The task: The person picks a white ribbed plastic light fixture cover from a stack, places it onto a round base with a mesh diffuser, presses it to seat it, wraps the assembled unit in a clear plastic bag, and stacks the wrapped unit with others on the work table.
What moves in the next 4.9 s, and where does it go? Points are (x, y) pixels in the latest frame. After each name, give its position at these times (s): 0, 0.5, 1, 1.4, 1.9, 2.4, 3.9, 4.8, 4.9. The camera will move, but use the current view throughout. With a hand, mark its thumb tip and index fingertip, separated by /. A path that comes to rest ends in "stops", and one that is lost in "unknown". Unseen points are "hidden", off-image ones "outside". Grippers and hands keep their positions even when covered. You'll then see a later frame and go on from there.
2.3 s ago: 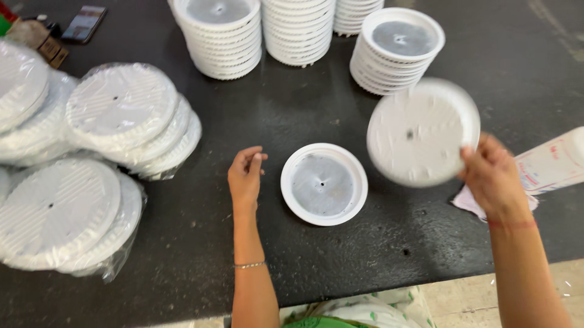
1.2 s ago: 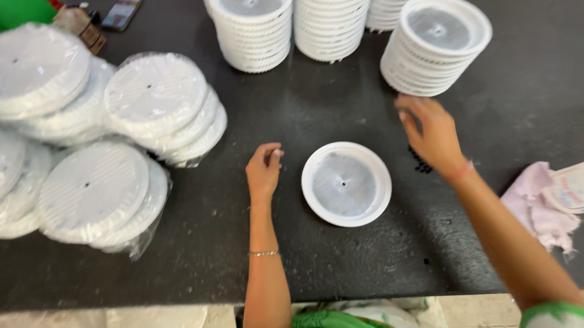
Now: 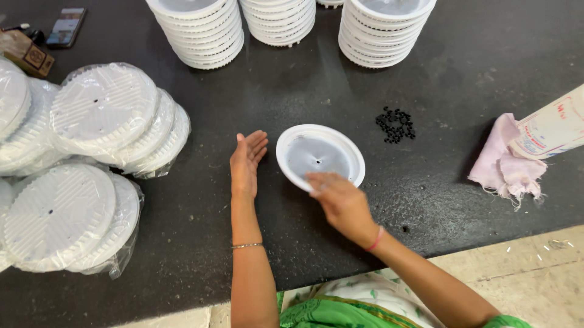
white round ribbed light housing: (320, 159) (314, 181) (316, 180) (318, 179) (322, 179) (324, 178) (325, 175) outside outside
small black rubber grommet: hidden hidden hidden (388, 147) (337, 167) (326, 174) (326, 172) hidden hidden
left hand: (238, 135)/(261, 131) (276, 147)/(292, 153) (283, 150)/(292, 155) (283, 149)/(293, 154) (287, 148)/(297, 151) (291, 146)/(298, 149) (301, 152)/(301, 141) (270, 144)/(268, 125) (271, 143)/(269, 125)
right hand: (319, 194)/(311, 180) (368, 156)/(369, 145) (387, 144)/(386, 138) (391, 150)/(392, 143) (344, 171)/(339, 163) (331, 178)/(325, 171) (354, 137)/(348, 130) (384, 2)/outside outside

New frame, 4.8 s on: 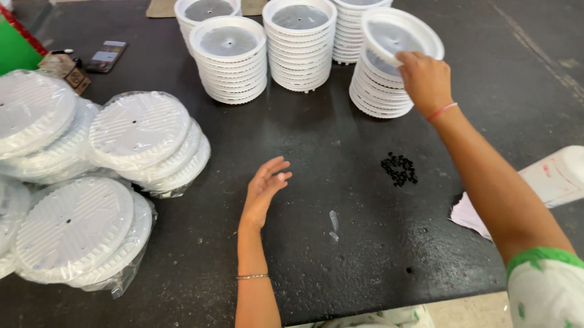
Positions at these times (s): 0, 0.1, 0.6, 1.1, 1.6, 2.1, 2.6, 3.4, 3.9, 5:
white round ribbed light housing: (401, 38) (405, 40) (399, 53) hidden hidden hidden hidden hidden hidden hidden
left hand: (282, 176)/(281, 158) (283, 175)/(282, 159) (287, 177)/(285, 162) (231, 229)/(226, 224) outside outside outside outside outside outside
right hand: (394, 66)/(393, 55) (395, 61)/(392, 52) (373, 92)/(369, 69) (296, 229)/(287, 217) (288, 237)/(279, 229) outside/(241, 327) outside outside outside outside

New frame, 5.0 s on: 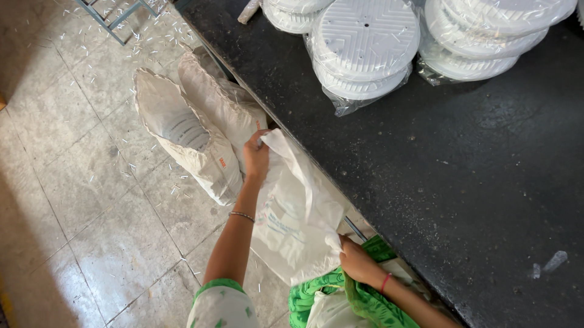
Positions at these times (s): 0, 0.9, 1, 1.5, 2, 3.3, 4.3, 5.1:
white round ribbed light housing: (367, 33) (367, 33) (367, 33) (367, 33) (367, 33) (412, 113) (583, 229) (580, 222)
clear plastic bag: (367, 35) (367, 35) (367, 35) (367, 35) (367, 35) (417, 113) (574, 224) (572, 205)
white woven sack with round logo: (294, 210) (295, 192) (299, 188) (304, 192) (278, 152) (288, 175) stops
left hand: (269, 131)/(272, 122) (270, 132)/(250, 109) (283, 144)/(262, 127) (294, 205)/(267, 204) (289, 173)/(273, 166) (374, 97)/(358, 75) (574, 229)/outside (531, 145)/(534, 145)
right hand: (334, 245)/(323, 226) (328, 200)/(337, 194) (326, 201)/(335, 197) (320, 230)/(319, 225) (351, 260)/(341, 252) (464, 233)/(467, 208) (564, 240)/outside outside

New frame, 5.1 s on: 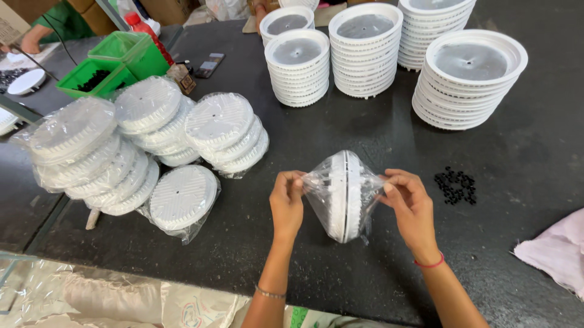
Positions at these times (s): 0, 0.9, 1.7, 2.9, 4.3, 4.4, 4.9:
white round ribbed light housing: (354, 196) (335, 211) (353, 222) (386, 207) (370, 212) stops
white round ribbed light housing: (337, 196) (319, 217) (353, 231) (384, 214) (367, 217) stops
clear plastic bag: (342, 191) (334, 207) (382, 219) (312, 199) (310, 174) (308, 179) (321, 189)
small black rubber grommet: hidden hidden hidden hidden (459, 213) (458, 211) (411, 198)
left hand: (301, 177)/(302, 176) (324, 176)/(326, 172) (320, 190)/(310, 178) (297, 194)/(291, 188) (295, 160)/(297, 159) (295, 157)/(296, 163) (317, 167)/(307, 170)
right hand: (386, 186)/(385, 178) (360, 191)/(354, 184) (400, 214)/(406, 201) (432, 227)/(427, 219) (464, 216)/(468, 210) (463, 215)/(467, 208) (419, 205)/(419, 196)

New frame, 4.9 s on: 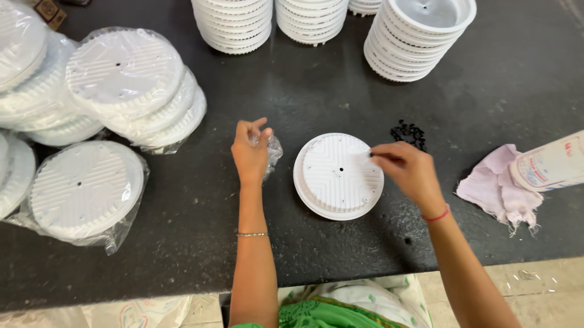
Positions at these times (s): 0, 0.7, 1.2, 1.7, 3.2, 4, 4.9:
white round ribbed light housing: (339, 174) (339, 174) (339, 174) (339, 174) (393, 190) (318, 120) (309, 113)
clear plastic bag: (269, 152) (275, 152) (274, 168) (273, 180) (263, 165) (281, 171) (272, 169)
small black rubber grommet: (370, 154) (343, 168) (343, 168) hidden (393, 184) (317, 120) (307, 114)
left hand: (268, 129)/(257, 134) (279, 129)/(268, 126) (287, 153)/(281, 143) (290, 169)/(288, 158) (266, 143)/(269, 134) (284, 132)/(291, 121) (268, 134)/(270, 132)
right hand: (379, 161)/(378, 152) (348, 171)/(344, 165) (350, 164)/(345, 143) (347, 173)/(328, 134) (440, 194)/(427, 189) (360, 165)/(353, 148) (343, 166)/(335, 153)

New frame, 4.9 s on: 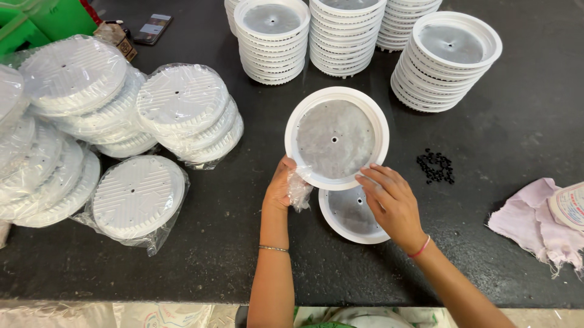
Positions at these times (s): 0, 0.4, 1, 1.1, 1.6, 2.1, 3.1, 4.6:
white round ribbed light housing: (337, 138) (339, 136) (461, 26) (463, 30) (460, 40) (460, 40) (460, 40) hidden
white round ribbed light housing: (360, 204) (360, 204) (360, 204) (360, 204) (360, 204) (362, 201) (346, 203) (353, 203)
clear plastic bag: (298, 190) (303, 191) (287, 183) (288, 184) (284, 181) (267, 170) (301, 210) hidden
small black rubber grommet: hidden hidden hidden hidden hidden hidden (425, 183) (377, 193)
left hand: (297, 157)/(299, 155) (301, 158)/(306, 146) (265, 154)/(291, 130) (266, 153)/(291, 130) (271, 152)/(284, 131) (241, 145)/(251, 145) (319, 163)/(322, 167) (326, 164)/(327, 164)
right hand: (368, 190)/(360, 177) (361, 181)/(348, 172) (454, 49)/(444, 42) (458, 51)/(444, 43) (416, 112)/(410, 95) (362, 257)/(358, 237) (426, 190)/(427, 181) (384, 199)/(383, 190)

